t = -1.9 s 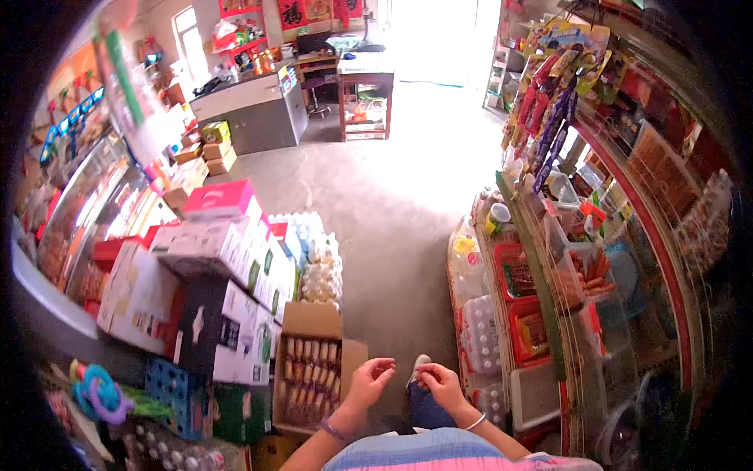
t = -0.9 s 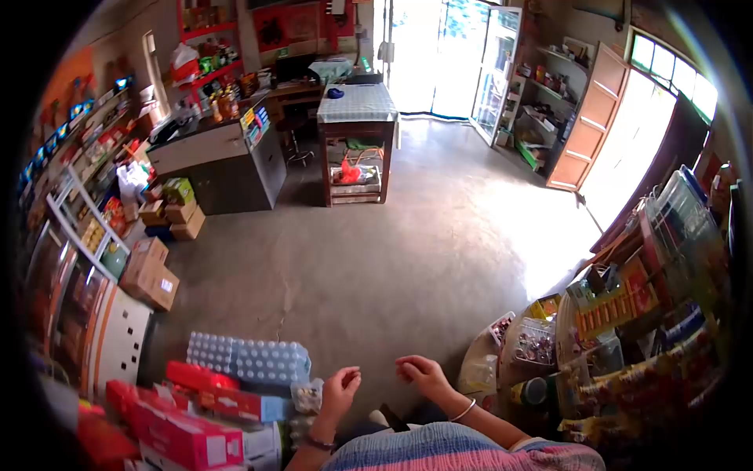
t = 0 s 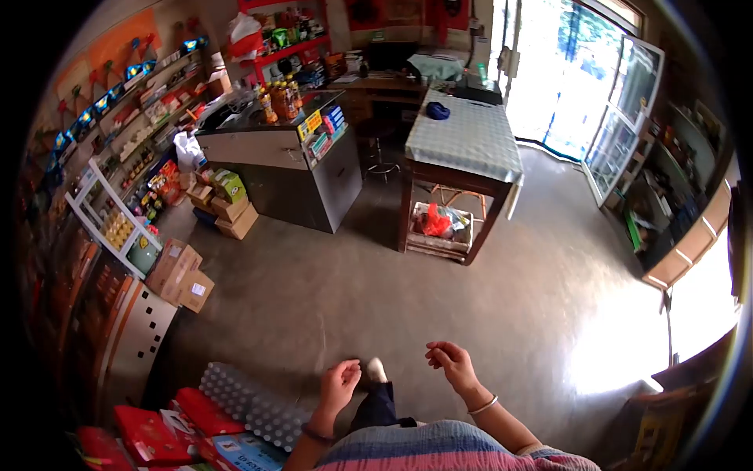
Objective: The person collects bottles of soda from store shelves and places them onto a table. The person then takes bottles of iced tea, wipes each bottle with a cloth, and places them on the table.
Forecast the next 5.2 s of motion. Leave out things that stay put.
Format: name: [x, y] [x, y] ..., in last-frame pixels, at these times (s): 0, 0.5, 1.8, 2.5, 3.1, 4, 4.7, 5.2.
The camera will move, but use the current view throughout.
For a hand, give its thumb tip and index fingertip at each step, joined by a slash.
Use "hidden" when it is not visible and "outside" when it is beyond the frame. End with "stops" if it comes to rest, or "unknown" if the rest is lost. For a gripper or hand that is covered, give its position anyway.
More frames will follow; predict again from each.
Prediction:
dark blue cloth: [438, 111] [438, 111] [428, 117] [372, 66] [398, 69] [401, 72] [386, 67] [392, 81]
iced tea bottle with yellow cap: [286, 104] [286, 104] [289, 84] [369, 84] [389, 81] [389, 73] [381, 63] [385, 59]
left hand: [360, 371]/[357, 362] [332, 230]/[331, 224] [297, 95]/[284, 92] [368, 96]/[371, 93] [388, 94]/[390, 89] [384, 83]/[393, 84] [376, 64]/[387, 75] [374, 61]/[386, 62]
right hand: [435, 350]/[428, 347] [389, 205]/[385, 204] [426, 107]/[426, 107] [370, 73]/[368, 66] [394, 72]/[397, 71] [398, 66]/[394, 60] [379, 78]/[378, 70] [388, 77]/[391, 75]

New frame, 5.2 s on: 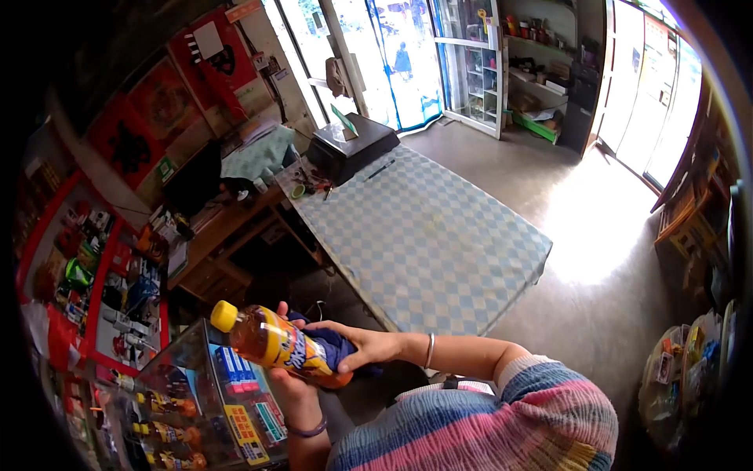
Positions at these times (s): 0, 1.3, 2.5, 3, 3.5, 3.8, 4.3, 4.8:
dark blue cloth: [333, 347] [359, 369] [456, 317] [362, 360] [304, 380] [306, 361] [264, 357] [286, 307]
iced tea bottle with yellow cap: [282, 345] [287, 329] [434, 250] [431, 260] stops
iced tea bottle with yellow cap: [177, 462] [177, 462] [177, 462] [177, 462] [171, 460] [200, 464] [308, 395] [318, 346]
left hand: [269, 379]/[266, 312] [249, 340]/[268, 309] [442, 267]/[418, 237] [235, 399]/[218, 402] [179, 451]/[174, 464] [210, 460]/[200, 465] [306, 406]/[303, 371] [332, 359]/[301, 338]
right hand: [336, 370]/[304, 327] [356, 323]/[332, 334] [480, 304]/[461, 293] [375, 335]/[362, 339] [308, 358]/[300, 359] [315, 352]/[310, 343] [274, 373]/[244, 364] [298, 314]/[296, 292]

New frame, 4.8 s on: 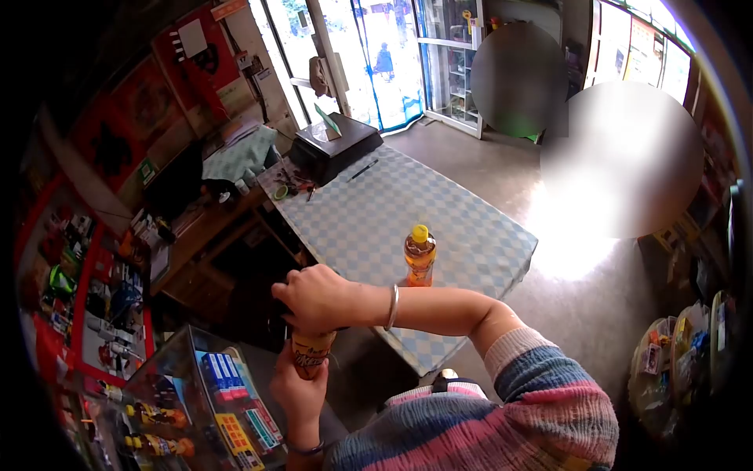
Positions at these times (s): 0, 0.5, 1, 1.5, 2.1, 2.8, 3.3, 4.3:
dark blue cloth: [277, 312] [269, 319] [272, 315] [274, 303] [290, 277] [338, 372] [325, 317] [387, 349]
iced tea bottle with yellow cap: [311, 351] [319, 374] [241, 327] [291, 362] [279, 318] [278, 342] [256, 329] [345, 250]
left hand: [325, 364]/[292, 343] [315, 387]/[311, 349] [253, 346]/[258, 321] [257, 373]/[305, 350] [296, 360]/[280, 335] [250, 355]/[244, 308] [284, 346]/[232, 321] [358, 253]/[333, 233]
right hand: [289, 319]/[286, 296] [279, 278]/[255, 291] [285, 382]/[260, 330] [286, 344]/[261, 271] [274, 329]/[298, 234] [332, 364]/[292, 361] [308, 364]/[299, 333] [412, 372]/[403, 362]

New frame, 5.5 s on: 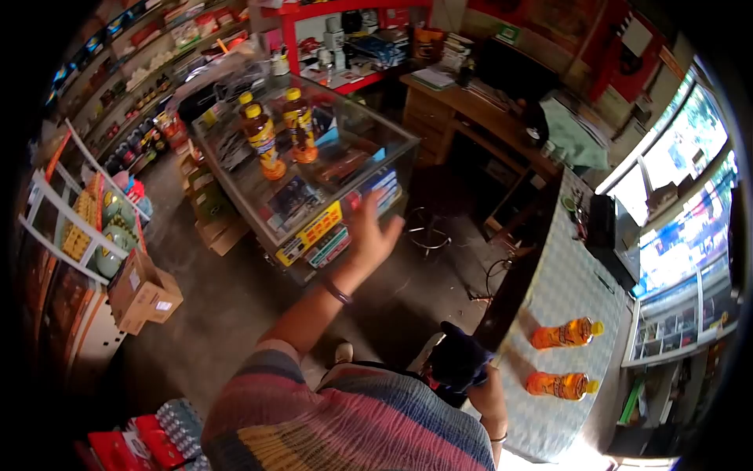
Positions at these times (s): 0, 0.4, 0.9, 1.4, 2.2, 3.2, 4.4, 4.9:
dark blue cloth: [456, 359] [442, 334] [467, 324] [534, 308] [527, 356] [539, 366] [489, 392] [491, 432]
iced tea bottle with yellow cap: [264, 142] [262, 135] [298, 169] [479, 358] [517, 327] [534, 306] [525, 369] [553, 372]
left hand: [399, 220]/[382, 190] [284, 157]/[250, 147] [316, 198]/[295, 180] [466, 373]/[482, 341] [484, 355]/[498, 322] [477, 317]/[486, 344] [507, 395]/[530, 341] [542, 385]/[558, 361]
right hand: [462, 377]/[467, 359] [447, 361]/[458, 334] [463, 339]/[464, 317] [520, 332]/[527, 307] [520, 342]/[511, 320] [521, 358]/[538, 320] [500, 375]/[494, 366] [477, 437]/[482, 429]

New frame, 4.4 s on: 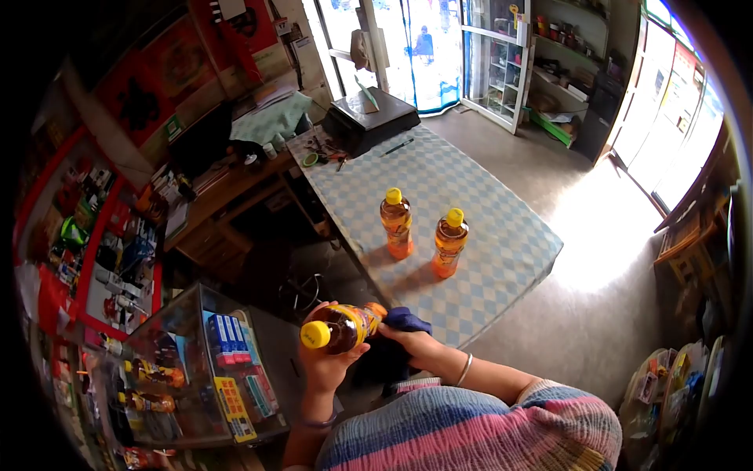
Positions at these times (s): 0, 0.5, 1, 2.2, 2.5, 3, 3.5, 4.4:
dark blue cloth: [394, 341] [444, 349] [464, 346] [468, 312] [458, 320] [361, 363] [325, 371] [296, 340]
iced tea bottle with yellow cap: [341, 327] [403, 270] [413, 257] stops
iced tea bottle with yellow cap: [155, 373] [155, 373] [155, 373] [155, 373] [155, 373] [155, 373] [155, 370] [321, 379]
left hand: [368, 348]/[326, 306] [418, 282]/[399, 257] [429, 269]/[409, 240] [428, 282]/[416, 262] [382, 306]/[363, 285] [180, 373]/[159, 387] [163, 363]/[154, 376] [329, 383]/[316, 347]
right hand: [379, 327]/[371, 327] [440, 366]/[434, 358] [461, 368]/[458, 353] [454, 318]/[442, 293] [441, 330]/[437, 314] [367, 351]/[362, 338] [329, 357]/[325, 352] [286, 333]/[272, 320]

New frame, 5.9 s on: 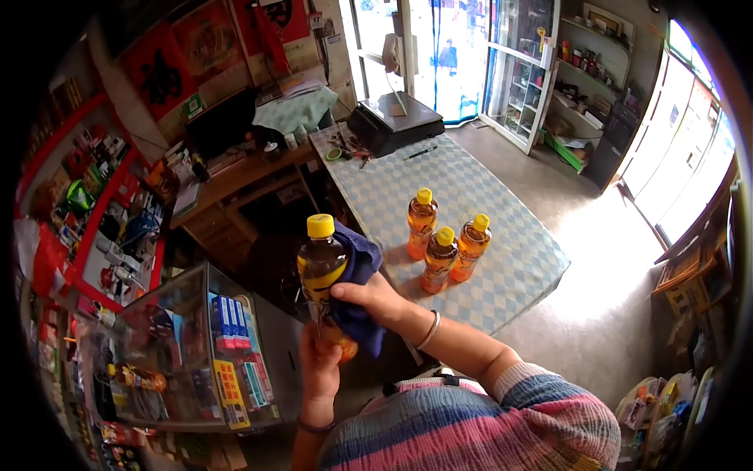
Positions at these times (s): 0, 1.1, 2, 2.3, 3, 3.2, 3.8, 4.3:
dark blue cloth: [356, 288] [343, 314] [414, 347] [448, 345] [457, 335] [454, 338] [448, 358] [393, 367]
iced tea bottle with yellow cap: [325, 286] [270, 341] [332, 327] [370, 306] [447, 275] [452, 275] [445, 280] [440, 284]
left hand: [336, 347]/[318, 315] [309, 361]/[268, 323] [354, 337]/[317, 311] [388, 320]/[368, 295] [453, 296]/[444, 272] [457, 298]/[445, 275] [448, 306]/[437, 283] [216, 329]/[195, 326]
right hand: [333, 293]/[321, 255] [343, 350]/[328, 330] [414, 374]/[424, 357] [444, 376]/[463, 351] [452, 323]/[455, 288] [449, 327]/[454, 290] [438, 353]/[429, 347] [381, 363]/[372, 359]

